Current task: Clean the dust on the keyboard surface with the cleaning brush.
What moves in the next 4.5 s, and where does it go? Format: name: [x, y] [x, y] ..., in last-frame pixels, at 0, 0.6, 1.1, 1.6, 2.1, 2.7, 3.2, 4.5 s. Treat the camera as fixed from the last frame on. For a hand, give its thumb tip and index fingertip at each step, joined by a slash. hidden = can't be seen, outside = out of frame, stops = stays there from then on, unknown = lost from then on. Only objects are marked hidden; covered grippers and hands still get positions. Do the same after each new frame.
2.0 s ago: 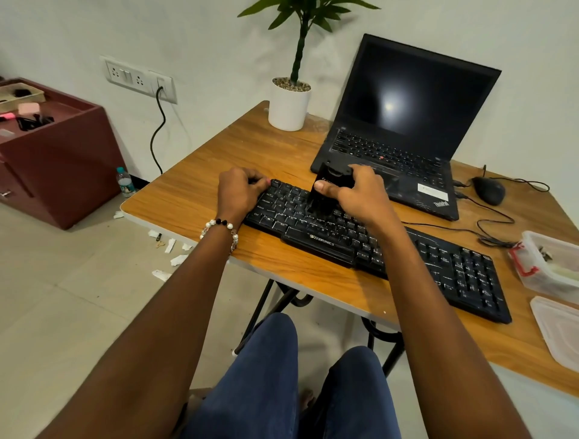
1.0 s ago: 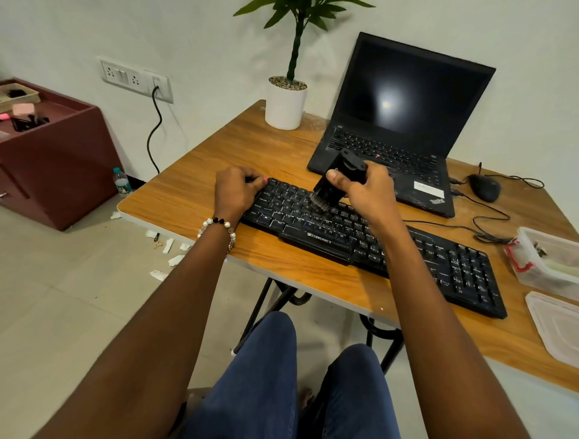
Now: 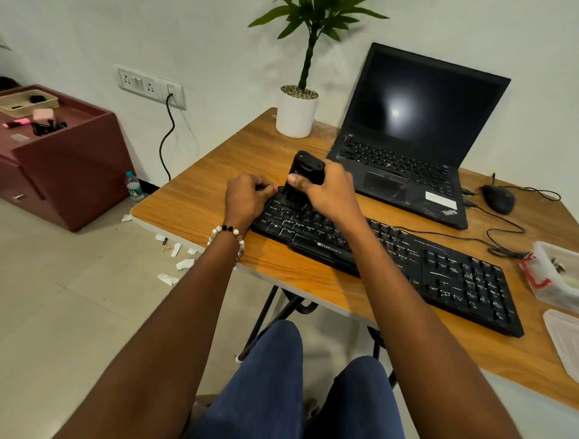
black cleaning brush: [302, 178] [287, 184] [305, 186] [324, 196] [336, 200] [347, 198] [341, 191] [332, 187]
right hand: [287, 175]/[302, 172] [270, 183]/[290, 177] [290, 182]/[305, 179] [309, 192]/[321, 189] [321, 195]/[333, 191] [334, 193]/[345, 189] [330, 184]/[338, 178] [322, 178]/[333, 175]

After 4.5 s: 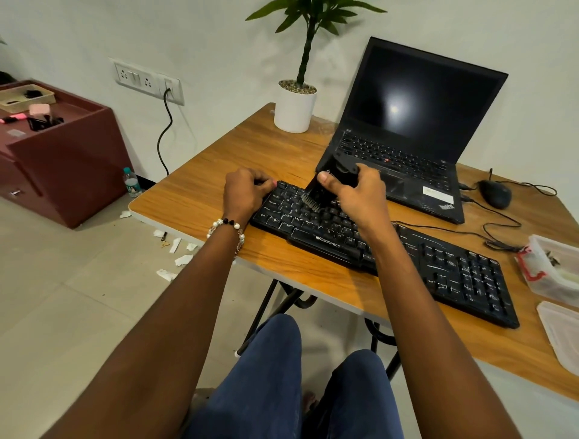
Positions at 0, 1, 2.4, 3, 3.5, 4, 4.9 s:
black cleaning brush: [330, 181] [299, 182] [287, 176] [285, 179] [285, 182] [305, 187] [325, 194]
right hand: [320, 172]/[331, 169] [282, 179]/[301, 172] [273, 168]/[291, 169] [275, 172]/[287, 173] [270, 177]/[288, 174] [291, 186]/[302, 182] [310, 188]/[322, 186]

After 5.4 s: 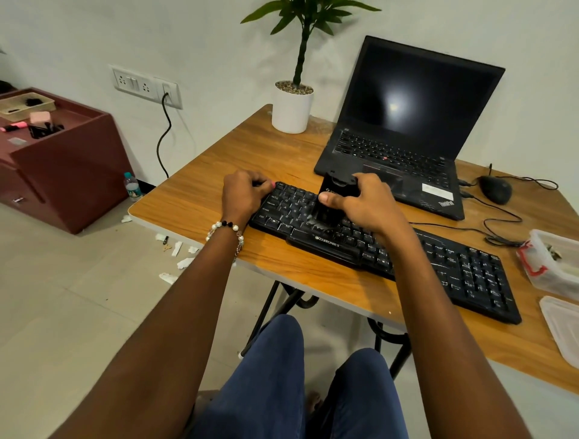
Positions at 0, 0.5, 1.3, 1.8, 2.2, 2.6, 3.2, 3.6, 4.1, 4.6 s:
black cleaning brush: [335, 197] [322, 200] [322, 190] [314, 182] [309, 186] [308, 183] [292, 188] [288, 189] [297, 175] [286, 180]
right hand: [318, 193]/[331, 188] [305, 192]/[322, 195] [308, 174]/[325, 185] [297, 181]/[314, 180] [294, 182]/[309, 184] [293, 180]/[307, 175] [275, 185]/[293, 183] [272, 194]/[285, 180] [281, 174]/[292, 165] [273, 173]/[286, 173]

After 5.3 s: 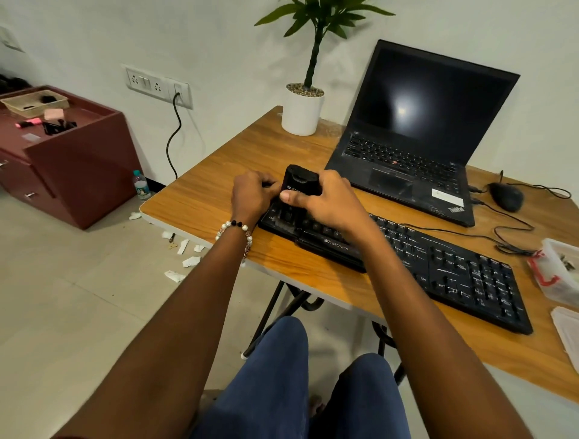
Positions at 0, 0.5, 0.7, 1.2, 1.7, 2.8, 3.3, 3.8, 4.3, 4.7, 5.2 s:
black cleaning brush: [296, 194] [293, 197] [300, 194] [320, 199] [351, 213] [316, 208] [310, 211] [304, 203] [301, 198] [300, 198] [293, 193]
right hand: [278, 192]/[295, 186] [277, 196]/[291, 189] [282, 195]/[301, 185] [300, 199]/[317, 193] [333, 209]/[349, 205] [302, 190]/[322, 208] [299, 197]/[315, 206] [290, 198]/[306, 197] [286, 202]/[300, 184] [285, 201]/[298, 185] [278, 189]/[296, 178]

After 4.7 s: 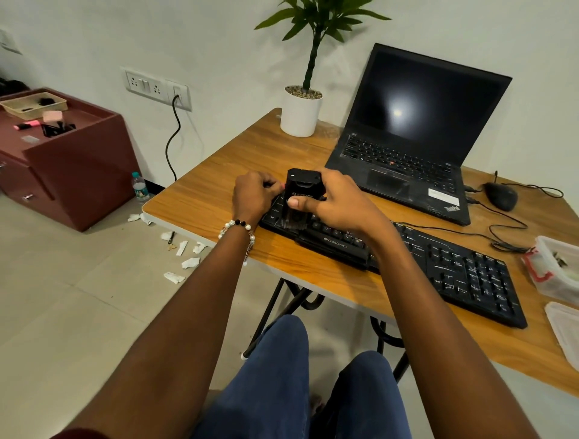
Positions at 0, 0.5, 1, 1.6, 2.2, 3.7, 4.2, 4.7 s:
black cleaning brush: [300, 196] [294, 192] [294, 199] [320, 186] [368, 205] [353, 181] [371, 184] [368, 188]
left hand: [275, 186]/[277, 187] [270, 188]/[276, 187] [276, 185]/[278, 186] [283, 185]/[280, 186] [278, 180]/[276, 179] [322, 191]/[318, 187] stops
right hand: [287, 199]/[298, 184] [279, 188]/[297, 178] [284, 192]/[295, 190] [312, 173]/[319, 178] [363, 189]/[370, 194] [344, 179]/[353, 175] [360, 184]/[369, 176] [359, 184]/[370, 176]

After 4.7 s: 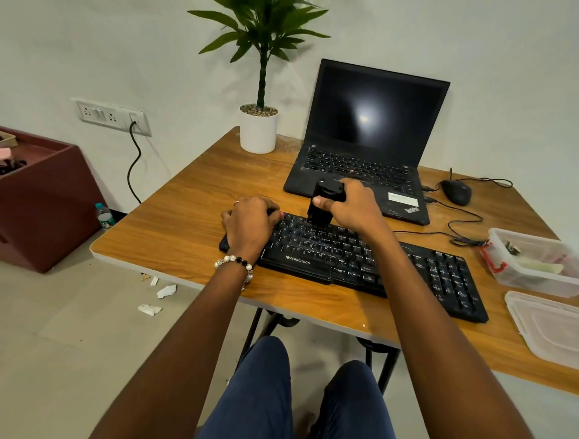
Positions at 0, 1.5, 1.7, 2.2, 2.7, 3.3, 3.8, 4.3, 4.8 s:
black cleaning brush: [325, 201] [317, 205] [320, 203] [315, 198] [315, 202] [323, 211] [332, 203] [334, 206] [325, 214]
right hand: [314, 198]/[325, 189] [309, 198]/[317, 196] [316, 192]/[322, 192] [309, 189]/[318, 188] [308, 197]/[316, 191] [314, 208]/[324, 198] [328, 200]/[335, 194] [322, 203]/[338, 196] [314, 212]/[326, 201]

